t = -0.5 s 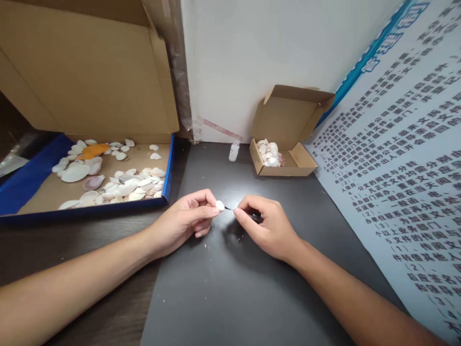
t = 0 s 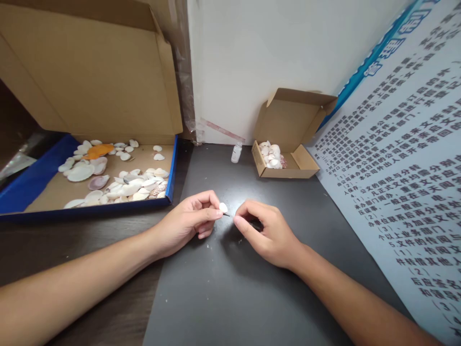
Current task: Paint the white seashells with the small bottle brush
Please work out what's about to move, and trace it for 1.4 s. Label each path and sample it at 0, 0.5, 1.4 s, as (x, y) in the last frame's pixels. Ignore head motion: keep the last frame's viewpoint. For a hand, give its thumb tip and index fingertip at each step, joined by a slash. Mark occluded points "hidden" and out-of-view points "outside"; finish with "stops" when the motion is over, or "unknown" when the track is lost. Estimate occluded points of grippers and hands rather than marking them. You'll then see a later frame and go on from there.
small black bottle-cap brush: (246, 221) (253, 201) (252, 196)
right hand: (237, 217)/(241, 227) (246, 201)/(245, 208) (249, 194)/(249, 195)

